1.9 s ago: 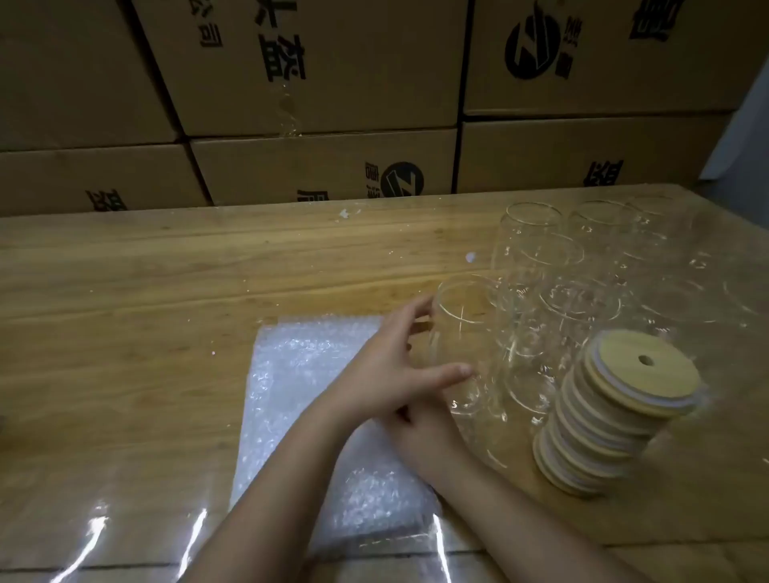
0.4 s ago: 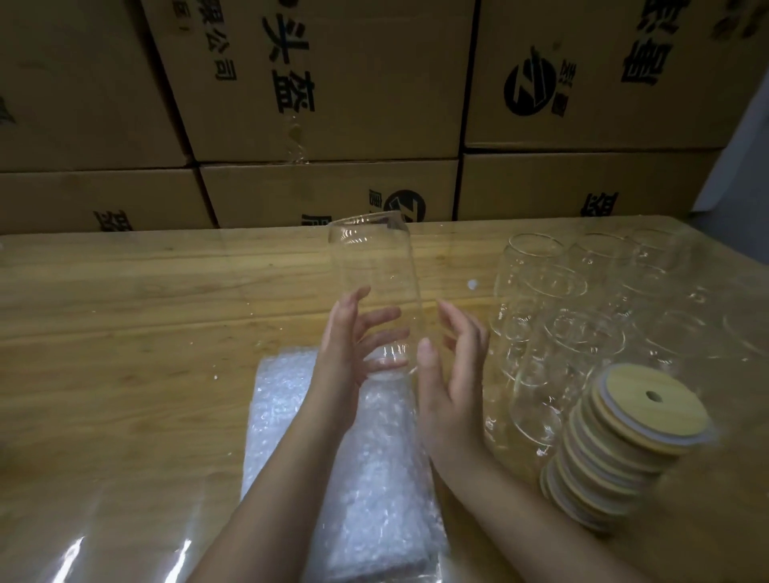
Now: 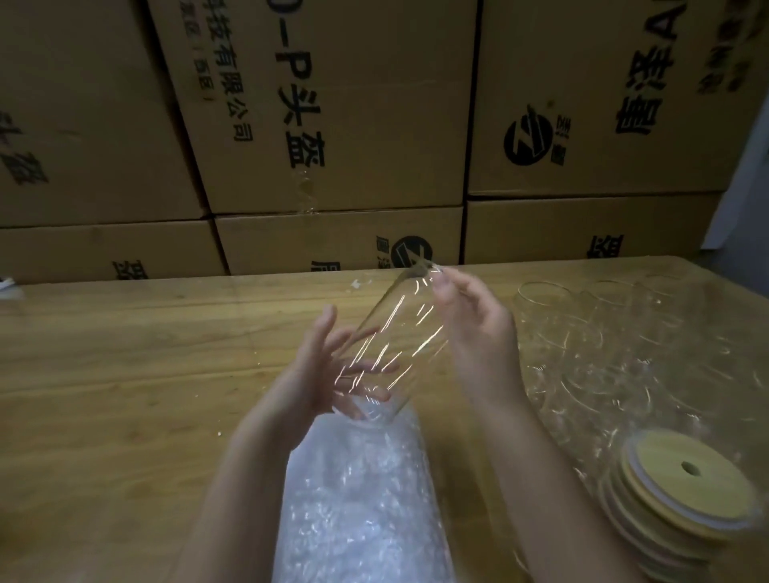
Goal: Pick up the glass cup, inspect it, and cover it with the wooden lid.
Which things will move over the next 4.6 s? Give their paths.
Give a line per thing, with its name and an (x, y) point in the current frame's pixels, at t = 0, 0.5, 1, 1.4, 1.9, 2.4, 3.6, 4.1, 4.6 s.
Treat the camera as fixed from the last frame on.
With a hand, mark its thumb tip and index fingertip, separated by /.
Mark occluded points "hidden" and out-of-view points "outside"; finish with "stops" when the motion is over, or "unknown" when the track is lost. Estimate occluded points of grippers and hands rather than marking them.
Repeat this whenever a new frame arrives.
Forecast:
clear glass cup: (394, 343) (390, 308) (361, 316) (379, 326) (367, 325) (344, 323) (374, 323) (364, 327) (390, 309)
left hand: (342, 304)/(386, 329) (334, 297)/(344, 297) (317, 298)/(315, 301) (325, 305)/(331, 309) (314, 307)/(333, 320) (286, 305)/(310, 318) (313, 298)/(328, 308) (280, 301)/(302, 295) (332, 304)/(346, 303)
right hand: (429, 271)/(428, 268) (465, 277)/(443, 258) (434, 300)/(412, 297) (440, 299)/(430, 270) (453, 291)/(417, 275) (430, 300)/(400, 295) (443, 301)/(412, 294) (365, 326)/(409, 278) (392, 304)/(447, 277)

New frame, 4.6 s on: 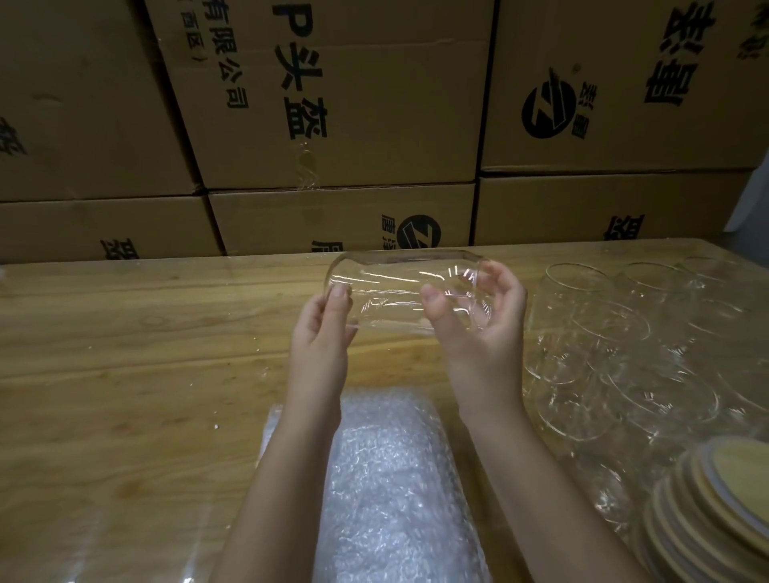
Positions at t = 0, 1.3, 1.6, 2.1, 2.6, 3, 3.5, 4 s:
clear glass cup: (408, 292) (449, 312) (453, 306) (369, 312) (382, 306) (405, 319) (393, 303) (409, 322)
left hand: (340, 286)/(355, 286) (477, 354)/(473, 265) (480, 344)/(507, 293) (389, 280)/(346, 248) (370, 276)/(333, 239) (416, 308)/(440, 280) (437, 313)/(337, 234) (462, 339)/(363, 252)
right hand: (415, 287)/(477, 255) (516, 279)/(507, 256) (519, 271)/(492, 249) (377, 323)/(366, 266) (390, 303)/(395, 241) (441, 290)/(397, 303) (437, 284)/(431, 236) (473, 303)/(413, 313)

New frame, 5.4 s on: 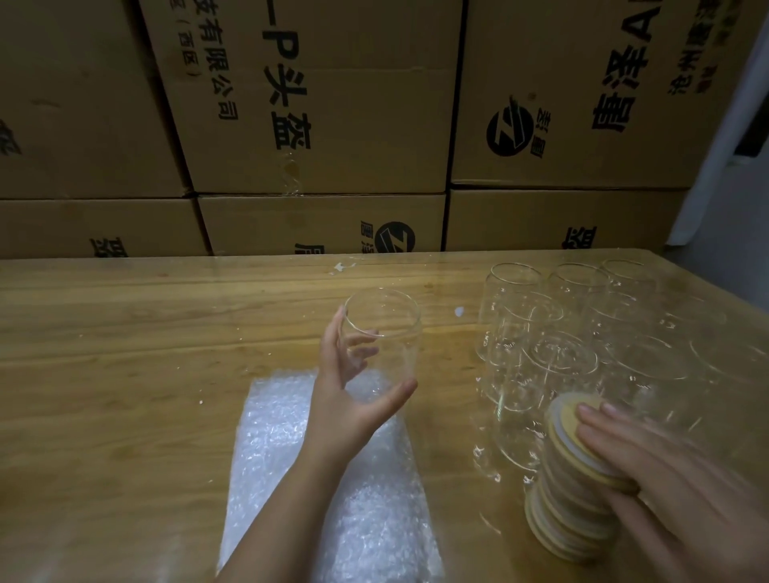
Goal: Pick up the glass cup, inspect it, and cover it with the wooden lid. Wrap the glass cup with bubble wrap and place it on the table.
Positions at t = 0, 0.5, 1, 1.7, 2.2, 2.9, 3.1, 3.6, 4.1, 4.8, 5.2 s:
clear glass cup: hidden hidden (361, 346) (362, 356) (361, 343) (369, 294) (393, 309) (402, 346) (399, 333) stops
round wooden lid: hidden hidden (376, 296) (374, 320) (376, 305) (404, 267) (411, 277) (416, 303) stops
bubble wrap bag: (342, 481) (342, 481) (342, 481) (342, 481) (342, 481) (342, 481) (342, 474) (333, 454) (327, 413) (337, 345) (344, 325)

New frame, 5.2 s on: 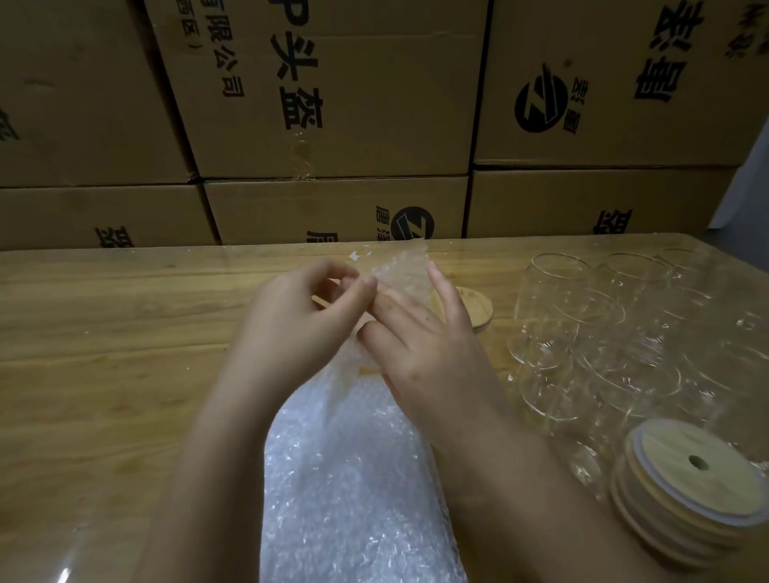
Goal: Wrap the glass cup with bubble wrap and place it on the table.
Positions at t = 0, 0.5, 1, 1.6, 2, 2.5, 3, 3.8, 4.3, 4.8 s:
clear glass cup: (454, 349) (454, 349) hidden hidden hidden (438, 361) (417, 263) (398, 286) (420, 289) (392, 300)
round wooden lid: (463, 308) (463, 308) (463, 308) (463, 308) (442, 304) (450, 307) (485, 252) (469, 269) (494, 285) (456, 283)
bubble wrap bag: (367, 325) (366, 307) (373, 332) (352, 326) (334, 322) (322, 335) (334, 332) (339, 317) (348, 295) (321, 330)
left hand: (377, 273)/(372, 282) (322, 262)/(317, 244) (335, 305)/(333, 280) (295, 288)/(299, 275) (265, 267)/(268, 269) (271, 289)/(283, 289) (304, 300)/(308, 280) (304, 282)/(319, 252) (422, 358)/(401, 225) (443, 330)/(416, 234)
right hand: (373, 339)/(350, 312) (383, 350)/(368, 343) (414, 348)/(391, 366) (391, 358)/(379, 346) (419, 311)/(420, 284) (410, 329)/(460, 301) (418, 278)/(495, 250) (406, 283)/(471, 260) (457, 276)/(492, 280) (420, 293)/(457, 279)

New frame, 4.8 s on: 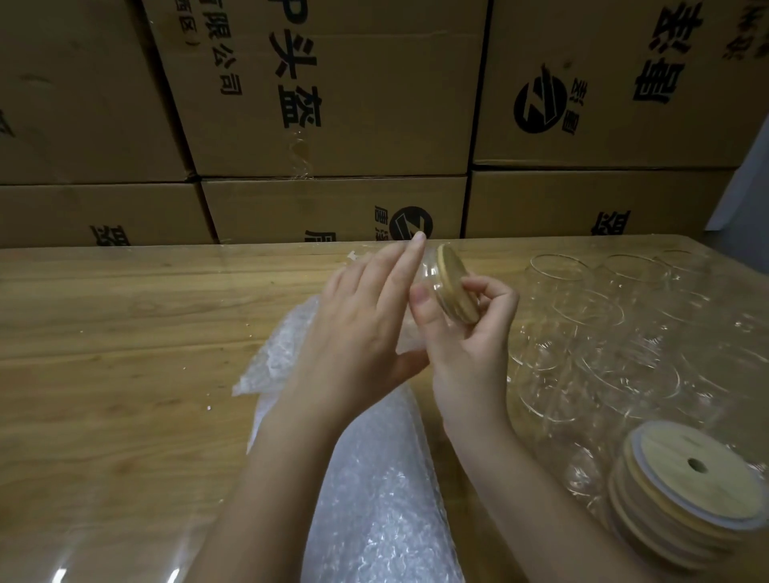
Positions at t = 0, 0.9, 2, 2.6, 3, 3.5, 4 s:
clear glass cup: (390, 301) (379, 350) (363, 350) (346, 330) (347, 325) (370, 340) (372, 350)
round wooden lid: (455, 284) (396, 326) (369, 330) (344, 291) (342, 281) (405, 306) (403, 310)
bubble wrap bag: (318, 331) (369, 350) (360, 344) (345, 321) (344, 313) (378, 331) (378, 341)
left hand: (441, 331)/(414, 234) (370, 345)/(371, 314) (317, 305)/(316, 305) (288, 275)/(297, 271) (355, 319)/(296, 250) (401, 363)/(373, 295) (405, 376)/(381, 303)
right hand: (419, 294)/(456, 280) (434, 334)/(421, 318) (443, 340)/(408, 331) (412, 260)/(399, 261) (399, 270)/(384, 256) (412, 262)/(394, 258) (368, 296)/(371, 270)

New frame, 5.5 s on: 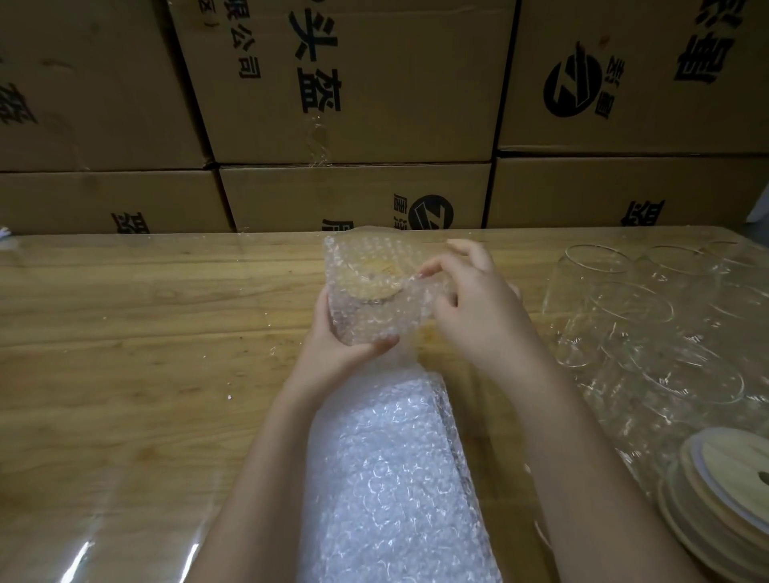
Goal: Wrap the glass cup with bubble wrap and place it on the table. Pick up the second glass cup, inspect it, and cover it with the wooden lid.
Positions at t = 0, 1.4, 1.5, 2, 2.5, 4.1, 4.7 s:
clear glass cup: (376, 319) (309, 271) stops
round wooden lid: (370, 276) (297, 223) stops
bubble wrap bag: (377, 307) (305, 254) (307, 257) stops
clear glass cup: (658, 423) (658, 423) (658, 423) (658, 423) (658, 423) (533, 354) (406, 346)
left hand: (405, 348)/(353, 277) (326, 255)/(275, 236) (326, 261)/(276, 240) (330, 259)/(285, 235) (300, 289)/(287, 277) (498, 358)/(454, 340) (365, 311)/(350, 311)
right hand: (436, 293)/(413, 276) (402, 402)/(391, 397) (401, 403)/(390, 400) (402, 401)/(391, 400) (401, 398)/(394, 389) (429, 404)/(416, 387) (457, 380)/(430, 357)

